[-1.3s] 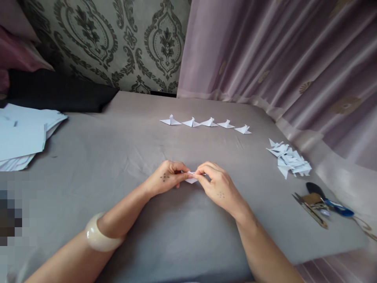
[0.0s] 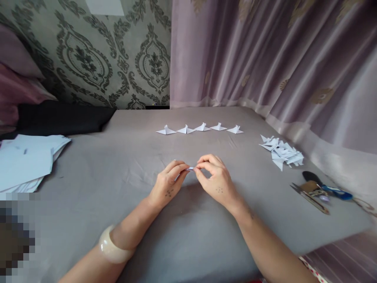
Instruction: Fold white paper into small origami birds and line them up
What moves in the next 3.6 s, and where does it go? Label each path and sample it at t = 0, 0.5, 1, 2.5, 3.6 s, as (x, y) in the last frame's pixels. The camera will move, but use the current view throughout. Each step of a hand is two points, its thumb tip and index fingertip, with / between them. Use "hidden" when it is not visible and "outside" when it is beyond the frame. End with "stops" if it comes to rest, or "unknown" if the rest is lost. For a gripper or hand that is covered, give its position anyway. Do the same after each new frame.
right hand: (198, 169)/(195, 172) (199, 169)/(198, 175) (200, 169)/(195, 173) (197, 170)/(195, 173) (199, 168)/(196, 162)

